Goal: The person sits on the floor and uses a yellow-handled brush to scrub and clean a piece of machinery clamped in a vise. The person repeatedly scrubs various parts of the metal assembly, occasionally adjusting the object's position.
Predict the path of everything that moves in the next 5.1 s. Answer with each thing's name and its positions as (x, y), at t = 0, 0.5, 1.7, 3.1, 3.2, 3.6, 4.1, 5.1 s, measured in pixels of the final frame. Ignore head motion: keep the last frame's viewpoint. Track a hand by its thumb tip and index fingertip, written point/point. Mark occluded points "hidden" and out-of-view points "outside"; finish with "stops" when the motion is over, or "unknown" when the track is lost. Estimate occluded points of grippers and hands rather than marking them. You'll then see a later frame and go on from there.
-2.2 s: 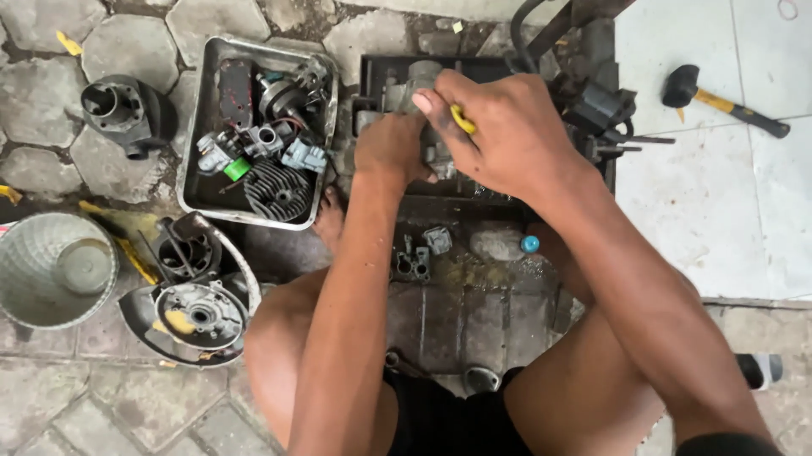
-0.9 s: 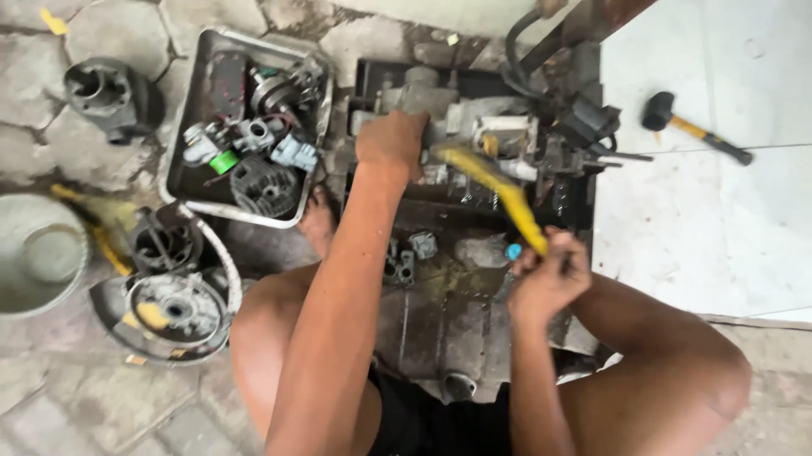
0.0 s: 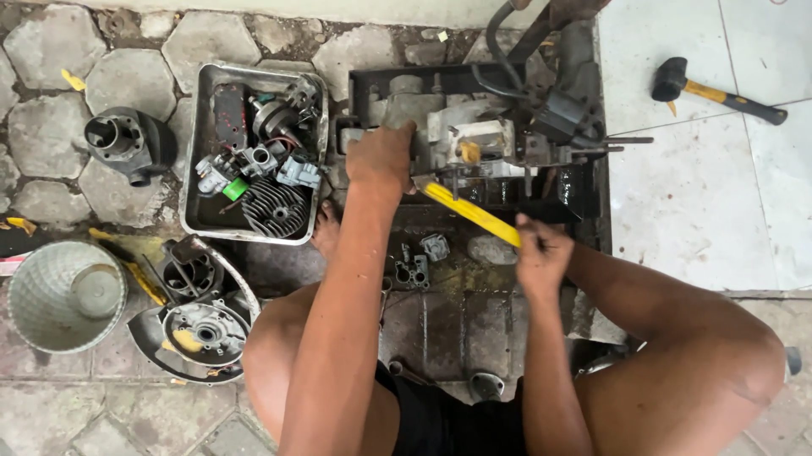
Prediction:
yellow-handled brush: (482, 218) (519, 214) (511, 174) (564, 196) (572, 205) (522, 223) (498, 212) (488, 199)
left hand: (412, 196)/(412, 132) (408, 192)/(412, 133) (406, 189)/(411, 130) (403, 186)/(412, 125) (402, 181)/(413, 127) (399, 165)/(413, 129) (399, 176)/(411, 127) (397, 168)/(406, 137)
right hand: (520, 223)/(513, 244) (550, 211)/(544, 231) (555, 176)/(543, 193) (615, 194)/(607, 219) (621, 211)/(622, 225) (551, 265)/(552, 237) (488, 268)/(496, 215) (472, 248)/(476, 207)

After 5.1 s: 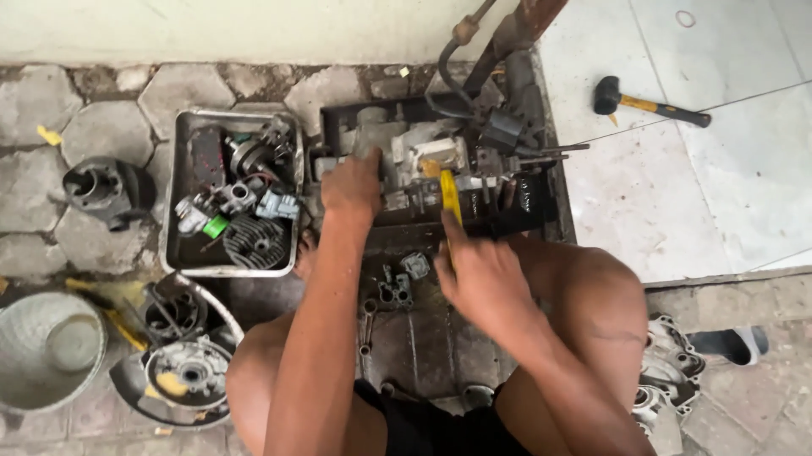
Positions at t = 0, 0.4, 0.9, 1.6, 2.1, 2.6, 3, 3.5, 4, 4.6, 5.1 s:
yellow-handled brush: (452, 209) (451, 216) (442, 201) (452, 224) (459, 211) (457, 226) (454, 228) (462, 222) (466, 216) (458, 242) (505, 254)
left hand: (370, 191)/(377, 163) (377, 202)/(374, 160) (378, 206)/(374, 159) (379, 204)/(373, 164) (377, 195)/(374, 165) (374, 193)/(373, 166) (376, 195)/(374, 165) (381, 190)/(373, 161) (378, 193)/(374, 164) (377, 195)/(373, 167) (380, 200)/(371, 155)
right hand: (441, 254)/(442, 217) (430, 253)/(440, 219) (448, 237)/(454, 244) (447, 253)/(448, 229) (459, 236)/(456, 217) (462, 263)/(460, 239) (461, 269)/(453, 239) (473, 258)/(461, 228) (474, 243)/(464, 216) (462, 293)/(463, 281) (518, 277)/(519, 268)

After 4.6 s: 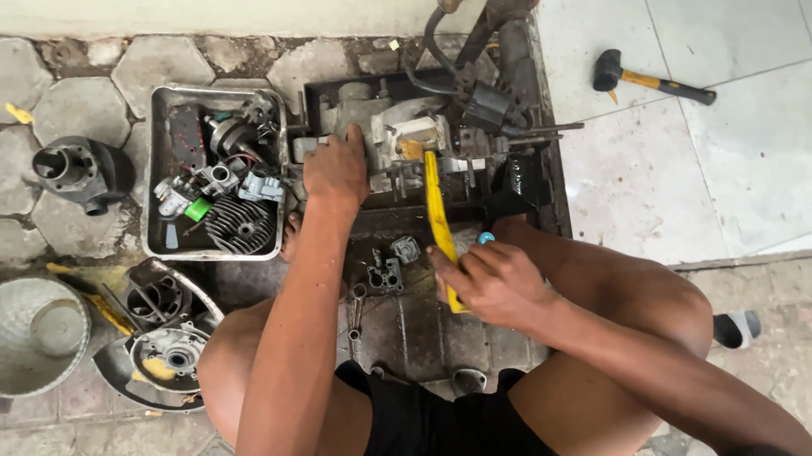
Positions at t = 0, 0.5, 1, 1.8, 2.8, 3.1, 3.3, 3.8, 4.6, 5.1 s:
yellow-handled brush: (439, 224) (487, 238) (604, 205) (510, 173) (496, 198) (511, 190) (493, 206) (505, 199) (490, 191) (491, 180)
left hand: (357, 173)/(352, 144) (361, 180)/(350, 131) (356, 180)/(351, 123) (360, 176)/(349, 139) (359, 173)/(350, 144) (362, 179)/(349, 141) (362, 180)/(351, 139) (364, 185)/(349, 135) (364, 188)/(346, 128) (365, 187)/(346, 128)
right hand: (442, 278)/(444, 265) (500, 262)/(501, 252) (661, 196)/(660, 210) (511, 169)/(526, 203) (501, 184)/(503, 210) (512, 178)/(501, 186) (493, 211)/(489, 219) (507, 216)/(494, 211) (476, 216)/(474, 216) (472, 219)/(473, 206)

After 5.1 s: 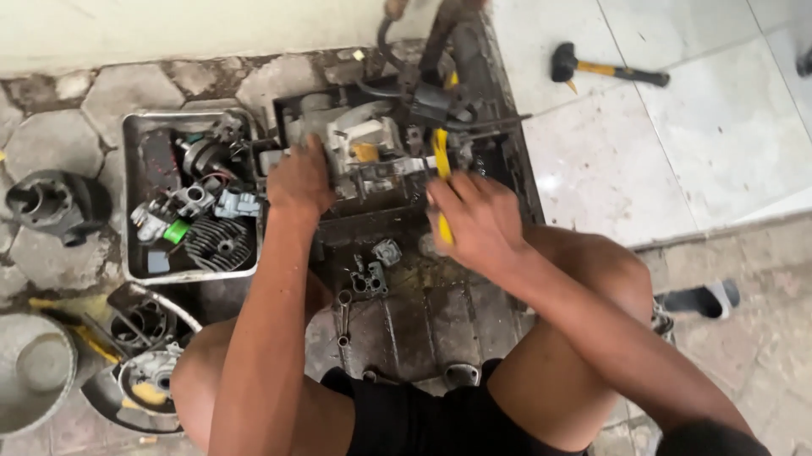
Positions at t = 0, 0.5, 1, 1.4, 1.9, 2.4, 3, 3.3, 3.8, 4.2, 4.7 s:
yellow-handled brush: (444, 177) (426, 207) (429, 194) (427, 211) (431, 200) (439, 187) (413, 200) (416, 206) (418, 213) (422, 204) (433, 200)
right hand: (431, 216)/(431, 204) (420, 239)/(422, 232) (416, 232)/(420, 223) (421, 236)/(428, 237) (413, 238)/(424, 238) (406, 228)/(416, 213) (377, 235)/(382, 233) (400, 246)/(390, 252) (414, 262)/(405, 263) (415, 259)/(405, 256) (422, 246)/(419, 237)

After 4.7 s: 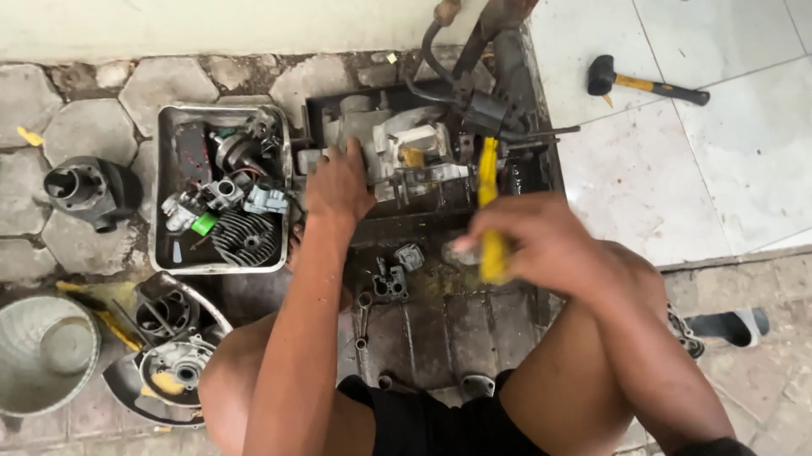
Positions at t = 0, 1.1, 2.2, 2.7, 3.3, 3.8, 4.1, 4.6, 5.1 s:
yellow-handled brush: (488, 203) (485, 192) (464, 211) (461, 204) (456, 255) (465, 301) (563, 245) (639, 192) (531, 207)
right hand: (472, 249)/(471, 240) (457, 238)/(471, 233) (439, 264)/(453, 260) (441, 247)/(420, 218) (424, 329)/(443, 308) (437, 322)/(451, 312) (527, 259)/(526, 254) (649, 189)/(634, 184) (524, 235)/(531, 212)

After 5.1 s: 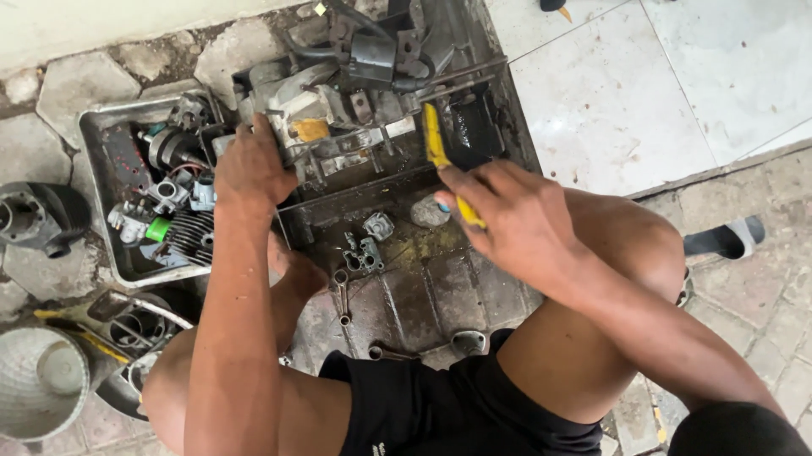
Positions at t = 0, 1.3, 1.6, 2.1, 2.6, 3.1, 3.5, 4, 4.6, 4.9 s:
yellow-handled brush: (445, 166) (409, 135) (421, 130) (417, 166) (424, 126) (415, 169) (425, 136) (415, 158) (419, 142) (400, 189)
right hand: (444, 199)/(446, 171) (401, 171)/(400, 157) (417, 170)/(420, 151) (418, 198)/(416, 170) (428, 170)/(425, 138) (427, 207)/(420, 169) (433, 181)/(423, 147) (428, 203)/(414, 173) (425, 197)/(414, 169) (421, 229)/(411, 208)

